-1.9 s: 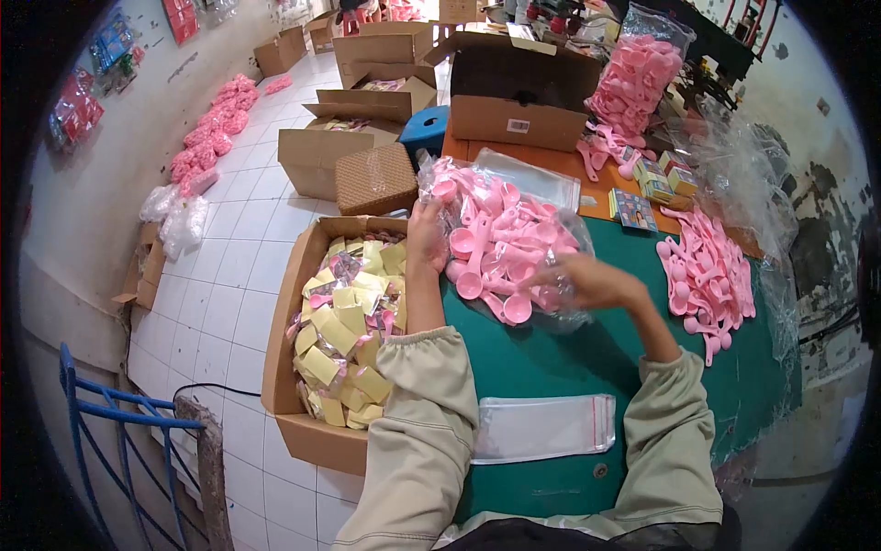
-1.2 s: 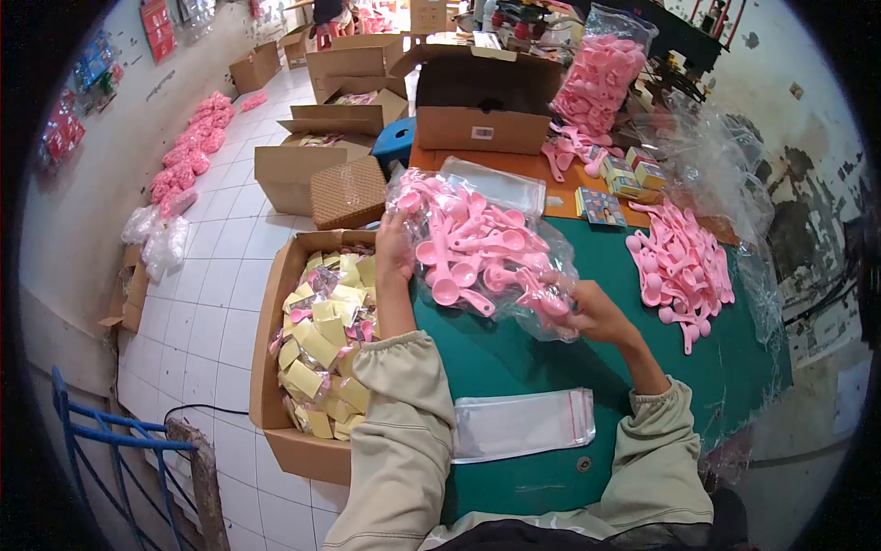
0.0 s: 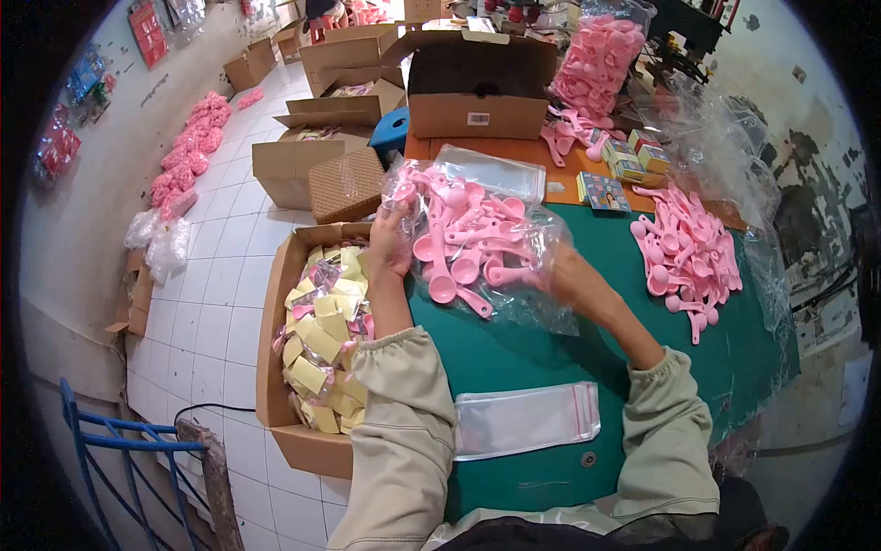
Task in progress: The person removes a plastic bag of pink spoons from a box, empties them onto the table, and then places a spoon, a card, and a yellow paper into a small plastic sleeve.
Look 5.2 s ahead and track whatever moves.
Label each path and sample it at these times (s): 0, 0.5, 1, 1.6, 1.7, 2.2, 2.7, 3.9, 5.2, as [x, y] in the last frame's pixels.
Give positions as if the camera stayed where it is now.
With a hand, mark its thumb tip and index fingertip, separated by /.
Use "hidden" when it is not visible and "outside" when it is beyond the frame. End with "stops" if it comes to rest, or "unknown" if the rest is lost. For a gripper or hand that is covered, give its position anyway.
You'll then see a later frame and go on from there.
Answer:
large clear plastic bag: [479, 242] [479, 234] [497, 245] [499, 248] [499, 248] [489, 239] [498, 244] [493, 242] [501, 256]
bunch of pink spoons: hidden [519, 252] [586, 286] [709, 243] [709, 238] hidden hidden hidden hidden
bunch of pink spoons: hidden hidden hidden hidden hidden [507, 247] [540, 265] hidden hidden
bunch of pink spoons: hidden hidden hidden hidden hidden hidden hidden [498, 242] [520, 256]
right hand: [532, 280]/[522, 265] [522, 250]/[521, 221] [586, 303]/[590, 300] [705, 246]/[705, 236] [706, 240]/[712, 225] [499, 265]/[513, 211] [532, 276]/[525, 261] [497, 245]/[505, 234] [521, 257]/[525, 237]

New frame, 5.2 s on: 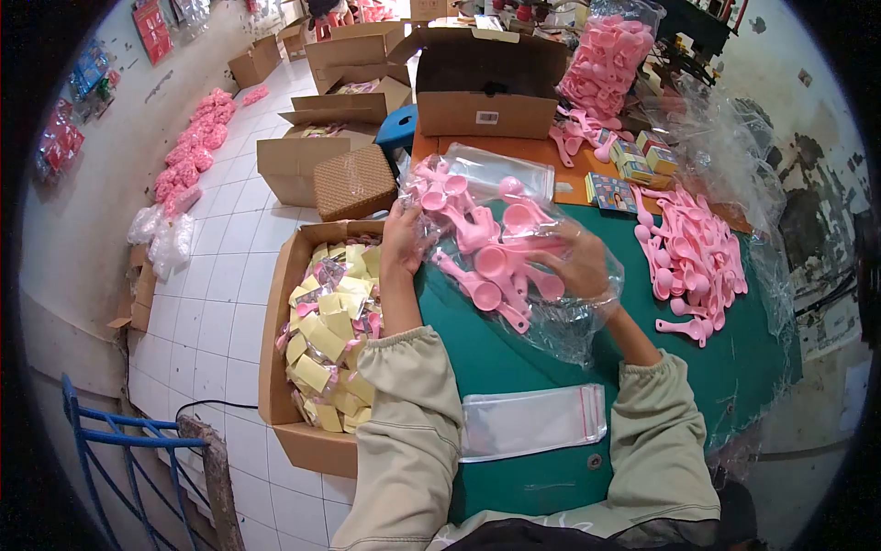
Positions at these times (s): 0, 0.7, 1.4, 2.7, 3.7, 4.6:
large clear plastic bag: [509, 256] [517, 284] [519, 258] [505, 236] [494, 234] [501, 239]
bunch of pink spoons: [530, 256] [569, 330] [685, 310] hidden hidden hidden
bunch of pink spoons: hidden hidden hidden [557, 266] [521, 255] [534, 268]
left hand: [421, 203]/[420, 188] [416, 206]/[405, 188] [404, 202]/[399, 188] [411, 207]/[409, 193] stops
right hand: [531, 258]/[536, 238] [588, 355]/[585, 333] [706, 323]/[698, 305] [574, 272]/[563, 254] [521, 271]/[542, 251] [534, 289]/[541, 257]

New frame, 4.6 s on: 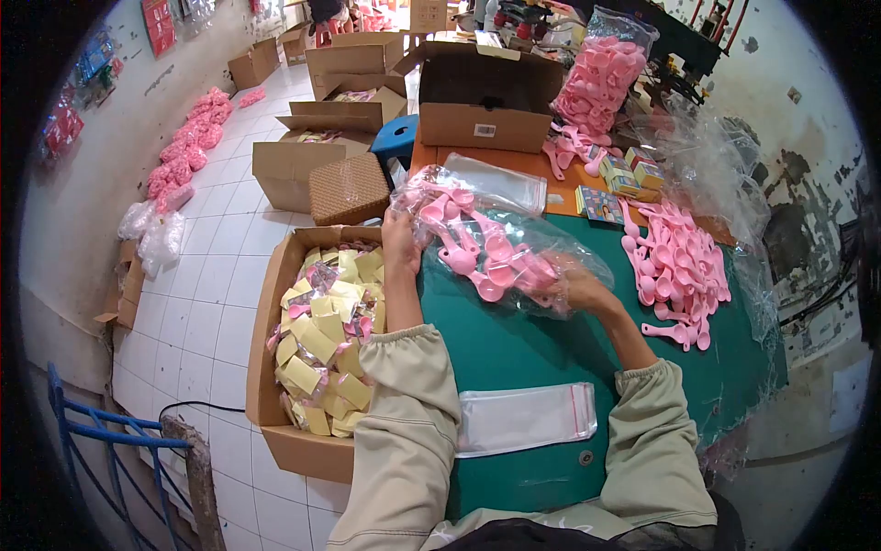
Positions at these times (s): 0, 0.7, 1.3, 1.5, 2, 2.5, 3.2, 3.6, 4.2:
large clear plastic bag: [496, 245] [511, 253] [502, 243] [482, 237] [474, 231] [474, 227] [480, 229] [502, 249] [510, 252]
bunch of pink spoons: [527, 271] [668, 301] hidden hidden hidden hidden hidden hidden hidden
bunch of pink spoons: hidden hidden hidden hidden hidden [489, 250] [499, 251] [608, 288] hidden
right hand: [528, 291]/[533, 262] [682, 317]/[678, 309] [574, 298]/[549, 277] [539, 264]/[515, 240] [520, 257]/[515, 237] [497, 270]/[491, 229] [505, 275]/[502, 236] [626, 319]/[628, 290] [681, 273]/[679, 257]

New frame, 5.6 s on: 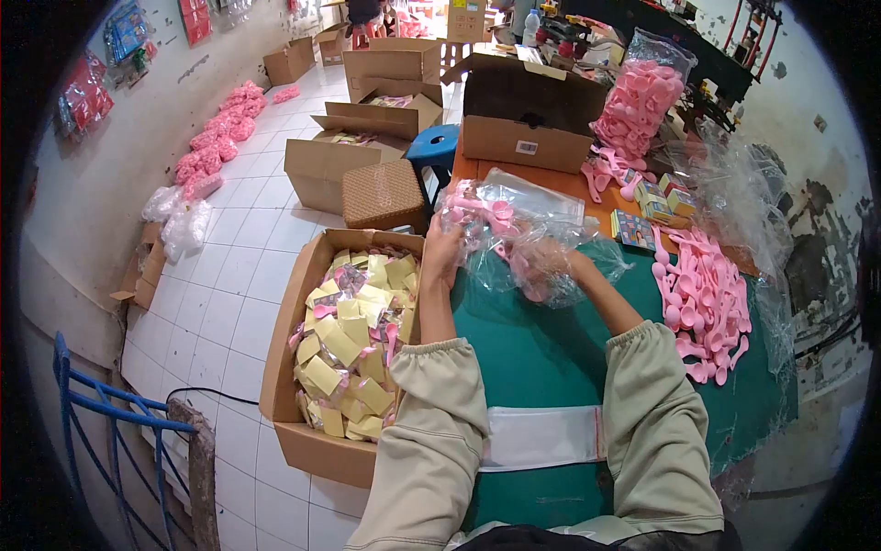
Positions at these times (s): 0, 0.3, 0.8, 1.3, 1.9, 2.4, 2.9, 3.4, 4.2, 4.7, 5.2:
large clear plastic bag: [529, 245] [531, 255] [557, 269] [547, 273] [545, 270] [527, 259] [525, 264] [521, 269] [542, 262] [592, 204] [652, 152]
bunch of pink spoons: [518, 253] [507, 261] [508, 272] [651, 330] hidden hidden hidden hidden hidden hidden hidden
pink plastic spoon: hidden hidden hidden [527, 268] [527, 268] [527, 268] [527, 268] [527, 283] [615, 179] [614, 237] [609, 254]
pink plastic spoon: hidden hidden hidden [455, 206] [453, 205] [453, 202] [460, 206] [452, 211] [458, 190] [562, 292] [559, 304]
left hand: [464, 227]/[457, 205] [465, 223]/[445, 207] [507, 241]/[472, 203] [483, 231]/[456, 204] [483, 232]/[454, 204] [482, 232]/[455, 202] [480, 234]/[463, 207] [453, 230]/[450, 208] [467, 213]/[465, 202] [553, 123]/[551, 111] [628, 74]/[623, 56]
right hand: [515, 281]/[508, 253] [528, 289]/[517, 267] [534, 307]/[529, 284] [677, 359]/[669, 342] [685, 304]/[680, 291] [570, 269]/[563, 260] [544, 281]/[528, 254] [544, 298]/[527, 284] [633, 184]/[627, 170] [631, 249]/[622, 239] [624, 278]/[616, 258]

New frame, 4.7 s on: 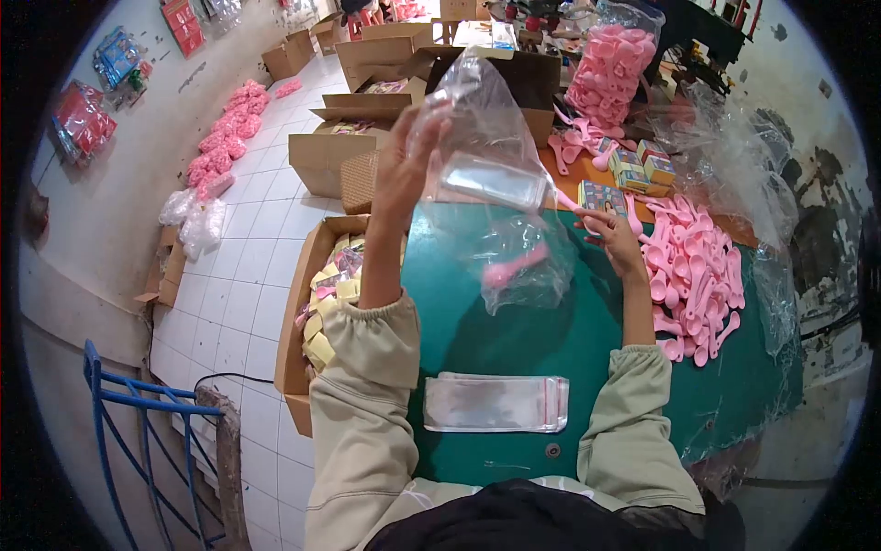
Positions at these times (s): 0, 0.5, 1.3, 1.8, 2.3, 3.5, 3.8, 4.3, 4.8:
large clear plastic bag: [493, 186] [519, 131] [526, 114] [306, 184] [440, 212] hidden hidden hidden hidden
pink plastic spoon: [575, 209] [570, 226] [540, 243] [523, 234] hidden hidden hidden hidden hidden
pink plastic spoon: [512, 266] [509, 278] [504, 297] [517, 248] hidden hidden hidden hidden hidden
pink plastic spoon: hidden hidden [666, 344] [666, 344] [666, 344] [639, 335] [632, 344] [633, 352] [585, 442]
left hand: [438, 121]/[447, 106] [470, 65]/[474, 45] [404, 48]/[403, 35] [172, 223]/[176, 200] [399, 212]/[408, 194] [398, 422]/[377, 405] [399, 422]/[378, 401] [400, 419]/[379, 396] [493, 392]/[494, 376]
right hand: [585, 221]/[577, 211] [579, 251]/[570, 230] [538, 282]/[535, 248] [540, 258]/[544, 250] [497, 285]/[497, 207] [645, 345]/[635, 328] [633, 353]/[630, 329] [629, 346]/[629, 326] [532, 455]/[534, 441]

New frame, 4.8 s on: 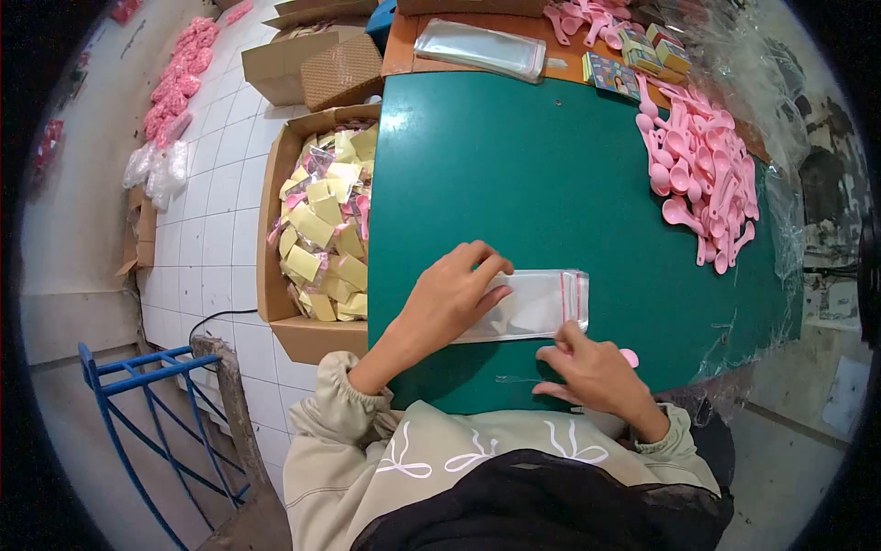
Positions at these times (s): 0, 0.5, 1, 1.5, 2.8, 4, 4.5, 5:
pink plastic spoon: [622, 358] [631, 293] [632, 210] [589, 221] [530, 201] [500, 206] stops
small clear plastic sleeve: [518, 304] [516, 305] [538, 255] [528, 260] [543, 199] [519, 193] [514, 197] [514, 199]
printed picture card: [611, 76] [611, 76] [611, 76] [611, 76] [611, 76] [589, 153] [576, 179] [576, 174]
left hand: [504, 294]/[504, 273] [538, 287]/[539, 269] [534, 249]/[527, 241] [527, 242]/[523, 222] [519, 164]/[540, 171] [499, 168]/[514, 179] stops
right hand: [554, 371]/[556, 353] [740, 279]/[762, 264] [663, 201]/[658, 186] [626, 210]/[643, 198] [651, 118]/[607, 118] [631, 152]/[626, 135] [615, 166]/[609, 151] [614, 165]/[609, 143]

